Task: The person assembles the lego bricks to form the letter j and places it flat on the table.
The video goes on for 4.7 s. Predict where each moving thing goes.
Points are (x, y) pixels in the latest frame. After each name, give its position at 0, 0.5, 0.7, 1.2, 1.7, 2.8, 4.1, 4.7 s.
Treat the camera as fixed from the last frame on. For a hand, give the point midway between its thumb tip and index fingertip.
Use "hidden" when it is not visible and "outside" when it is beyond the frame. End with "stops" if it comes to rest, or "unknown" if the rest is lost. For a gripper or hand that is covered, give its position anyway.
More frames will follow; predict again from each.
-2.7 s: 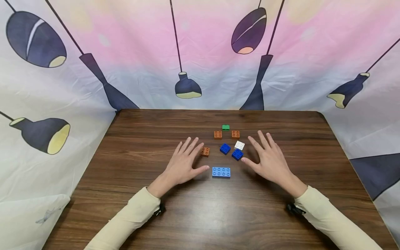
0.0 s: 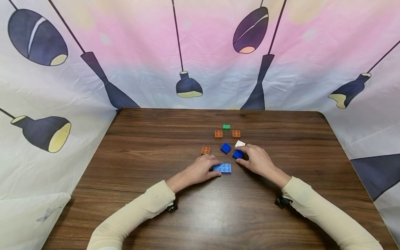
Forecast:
dark blue square lego brick: (238, 154) (238, 154) (238, 154) (236, 156) (232, 159) stops
left hand: (218, 169) (218, 166) (218, 165) (218, 164) (218, 164) (218, 164) (218, 164) (216, 161)
right hand: (231, 155) (233, 154) (233, 154) (230, 156) (227, 160) (227, 162) (222, 165) (223, 166)

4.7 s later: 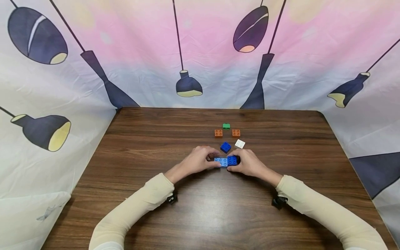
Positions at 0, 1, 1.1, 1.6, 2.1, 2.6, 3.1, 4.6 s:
orange square lego brick: (206, 148) (206, 148) (206, 148) (205, 149) (206, 148) (208, 151) (212, 158) (214, 161)
left hand: (216, 160) (202, 150) (203, 150) (203, 151) (203, 149) (207, 153) (210, 160) (212, 162)

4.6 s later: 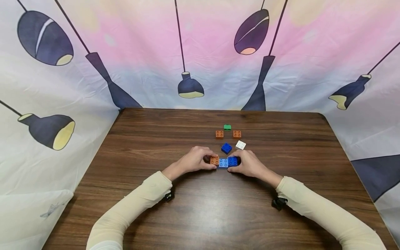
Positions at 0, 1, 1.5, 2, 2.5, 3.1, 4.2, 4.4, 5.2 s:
white square lego brick: (241, 144) (241, 144) (241, 144) (241, 144) (241, 145) (240, 145) (240, 146) (240, 146) (236, 153)
left hand: (212, 163) (213, 163) (221, 164) (225, 164) stops
right hand: (223, 165) (223, 165) (229, 160) (238, 147) (237, 145) (235, 147) (236, 146) (235, 147) (230, 155)

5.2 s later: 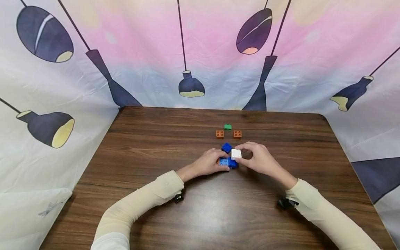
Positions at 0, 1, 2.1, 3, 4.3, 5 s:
right hand: (230, 155) (228, 161) (227, 162) (228, 159) (225, 146) (224, 147)

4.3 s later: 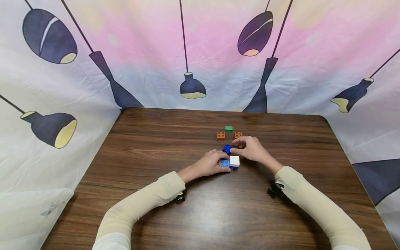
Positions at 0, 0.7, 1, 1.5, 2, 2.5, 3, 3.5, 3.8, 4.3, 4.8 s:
dark blue square lego brick: (227, 149) (229, 148) (229, 148) (230, 147) (233, 146) (235, 144) (237, 146) (237, 151) (236, 154) (235, 158) (236, 158)
right hand: (226, 147) (225, 148) (225, 148) (225, 148) (228, 146) (231, 145) (232, 146) (232, 152) (231, 155) (231, 158) (231, 158)

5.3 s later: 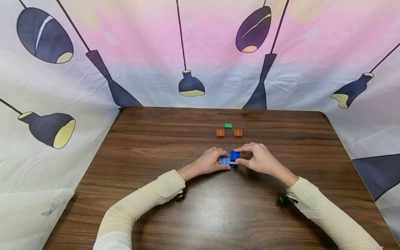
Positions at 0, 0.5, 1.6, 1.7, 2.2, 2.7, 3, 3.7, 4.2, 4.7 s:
right hand: (230, 157) (230, 156) (237, 139) (237, 138) (235, 132) stops

